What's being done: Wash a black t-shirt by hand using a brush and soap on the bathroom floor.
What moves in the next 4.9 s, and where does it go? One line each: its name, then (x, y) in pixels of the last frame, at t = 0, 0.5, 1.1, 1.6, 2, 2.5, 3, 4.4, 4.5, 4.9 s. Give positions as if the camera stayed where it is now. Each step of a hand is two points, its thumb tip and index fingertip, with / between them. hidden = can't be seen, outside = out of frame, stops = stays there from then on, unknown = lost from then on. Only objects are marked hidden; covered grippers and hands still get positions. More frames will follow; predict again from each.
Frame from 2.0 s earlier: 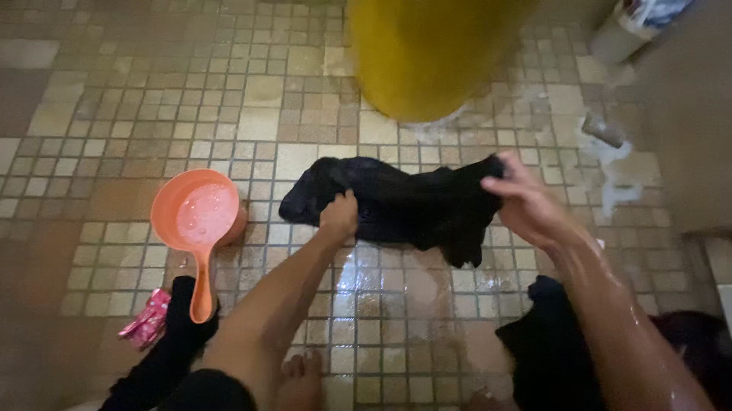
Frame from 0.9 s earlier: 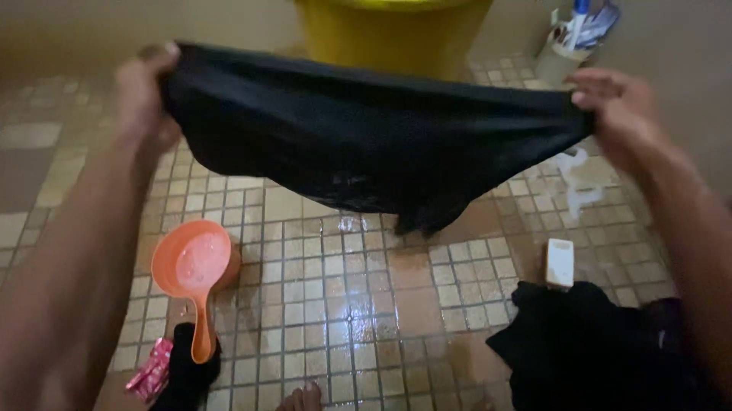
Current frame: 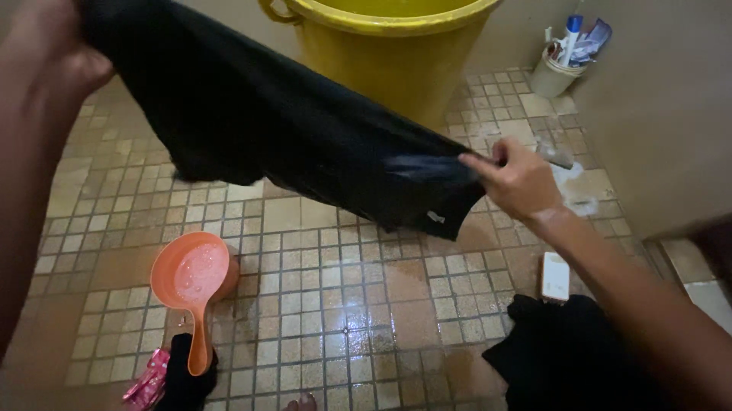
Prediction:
black t-shirt: (280, 123) (358, 131) (300, 181) (311, 155) (287, 165) (390, 118) (428, 142) (392, 254) (391, 254) (386, 260)
left hand: outside (86, 0)/(93, 11) (202, 72)/(210, 65) outside/(304, 396) outside/(310, 400) (315, 404)/(312, 383) (282, 324)/(279, 307) (302, 331)/(301, 313) (291, 328)/(293, 318) (283, 351)/(284, 344)
right hand: (488, 174)/(463, 159) (636, 86)/(625, 74) (629, 109)/(625, 109) (381, 227)/(385, 249) (442, 184)/(432, 190) (707, 13)/(671, 37) (689, 161)/(669, 168) (399, 346)/(398, 326) (404, 338)/(406, 331) (386, 359)/(386, 353)

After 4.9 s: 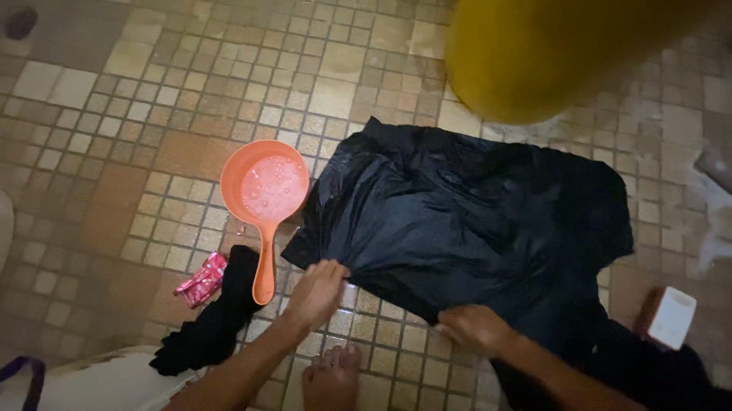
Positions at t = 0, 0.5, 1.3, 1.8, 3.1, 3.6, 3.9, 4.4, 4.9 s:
orange plastic water dipper: (265, 199) (253, 196) (291, 185) (276, 182) stops
white scrub brush: (670, 319) (670, 319) (670, 319) (670, 319) (480, 301) (498, 231) (530, 206) (481, 238) (582, 183)
left hand: (339, 286)/(340, 280) (274, 232)/(280, 242) (301, 220)/(307, 232) (284, 210)/(265, 207) (455, 258)/(448, 227) (452, 265)/(443, 232) (455, 263)/(443, 231) (458, 263)/(443, 232) (451, 267)/(439, 229)
right hand: (440, 332)/(441, 324) (279, 185)/(287, 184) (390, 100)/(364, 139) (453, 223)/(465, 198) (471, 314)/(467, 289) (485, 239)/(506, 231) (515, 223)/(514, 208) (470, 247)/(469, 229) (560, 196)/(592, 190)

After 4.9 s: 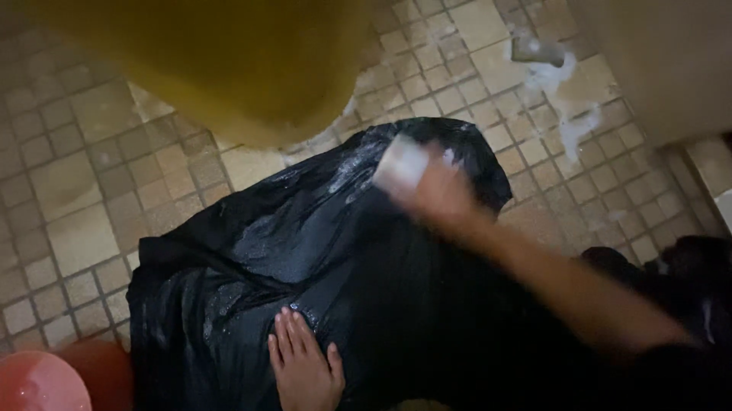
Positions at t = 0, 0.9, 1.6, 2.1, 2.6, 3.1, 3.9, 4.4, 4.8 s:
white scrub brush: (404, 167) (423, 336) (311, 240) (288, 393) outside (127, 292) (150, 343) (276, 275) (312, 328)
left hand: (330, 342)/(293, 312) (328, 345)/(292, 316) (283, 375)/(233, 353) (225, 393)/(182, 383) outside outside (214, 410)/(171, 397) (186, 377)/(154, 377) (212, 323)/(161, 338)
right hand: (393, 190)/(422, 161) (418, 355)/(430, 344) (312, 261)/(325, 241) outside/(289, 403) outside (127, 311)/(146, 292) (164, 367)/(143, 350) (263, 285)/(295, 272) (311, 351)/(302, 329)

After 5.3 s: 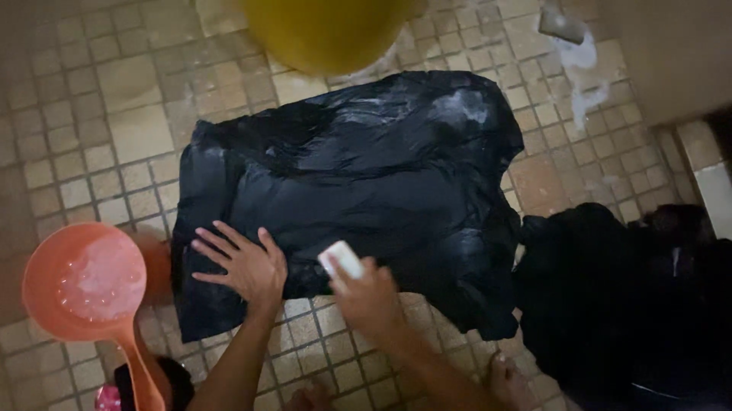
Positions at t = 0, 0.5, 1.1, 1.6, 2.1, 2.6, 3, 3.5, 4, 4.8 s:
white scrub brush: (343, 263) (333, 227) (330, 135) (393, 85) (410, 91) (315, 193) (484, 131) (493, 117) (417, 130) (597, 136)
left hand: (262, 228)/(215, 221) (285, 231)/(253, 210) (283, 231)/(253, 205) (278, 227)/(248, 204) (282, 228)/(251, 202) (282, 230)/(250, 204) (281, 228)/(250, 202) (281, 228)/(251, 205) (281, 229)/(252, 204) (257, 147)/(232, 126)
right hand: (332, 291)/(331, 264) (327, 250)/(330, 231) (322, 156)/(338, 152) (373, 111)/(374, 95) (396, 103)/(410, 102) (314, 213)/(321, 200) (468, 138)/(485, 143) (472, 134)/(493, 140) (412, 149)/(434, 137) (483, 99)/(495, 82)

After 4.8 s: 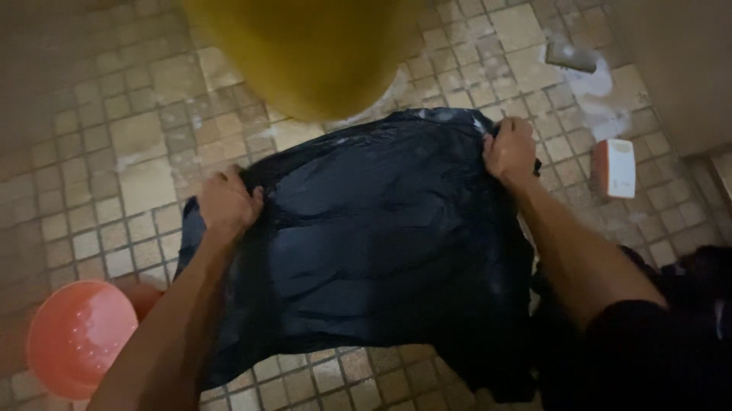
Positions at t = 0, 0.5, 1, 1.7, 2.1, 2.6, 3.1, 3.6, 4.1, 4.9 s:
black t-shirt: (366, 240) (370, 243) (417, 48) (352, 223) (344, 239) (353, 235) stops
orange plastic water dipper: (80, 346) (80, 346) (80, 346) (80, 346) (80, 346) (125, 322) (118, 335) (108, 346) stops
white scrub brush: (618, 168) (618, 168) (618, 168) (618, 168) (618, 168) (618, 168) (618, 168) (618, 168) (618, 168) (594, 155)
left hand: (259, 189)/(236, 170) (206, 165)/(199, 149) (51, 143)/(58, 97) (240, 353)/(247, 326) (219, 354)/(209, 333) (155, 362)/(176, 364) (139, 386)/(150, 392) (204, 292)/(193, 282) (339, 265)/(325, 232) (487, 400)/(503, 361)
right hand: (487, 137)/(499, 121) (532, 92)/(535, 86) unknown

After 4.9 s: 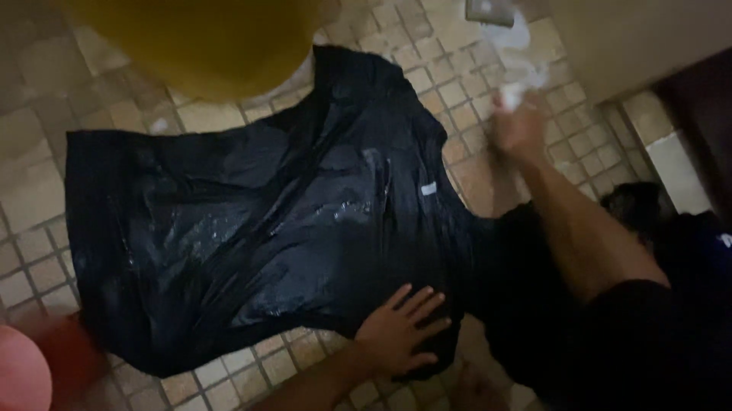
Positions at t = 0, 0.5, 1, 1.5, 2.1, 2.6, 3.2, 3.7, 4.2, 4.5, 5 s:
white scrub brush: (514, 100) (413, 295) (372, 80) (387, 259) (358, 164) (319, 27) (316, 78) (308, 274) (247, 242) (232, 233) (159, 344)
left hand: (434, 360)/(446, 319) (381, 298)/(361, 269) (386, 296)/(350, 275) (365, 260)/(335, 238) (347, 266)/(313, 249) (358, 270)/(312, 255) (353, 262)/(309, 247) (248, 264)/(222, 249) (192, 328)/(174, 312) (137, 351)/(125, 342) (138, 378)/(118, 375)
right hand: (489, 108)/(503, 106) (415, 311)/(394, 295) (365, 104)/(364, 86) (385, 276)/(371, 256) (357, 184)/(356, 158) (312, 56)/(319, 44) (310, 114)/(326, 96) (306, 290)/(307, 270) (238, 256)/(256, 243) (221, 277)/(227, 265) (171, 364)/(138, 359)

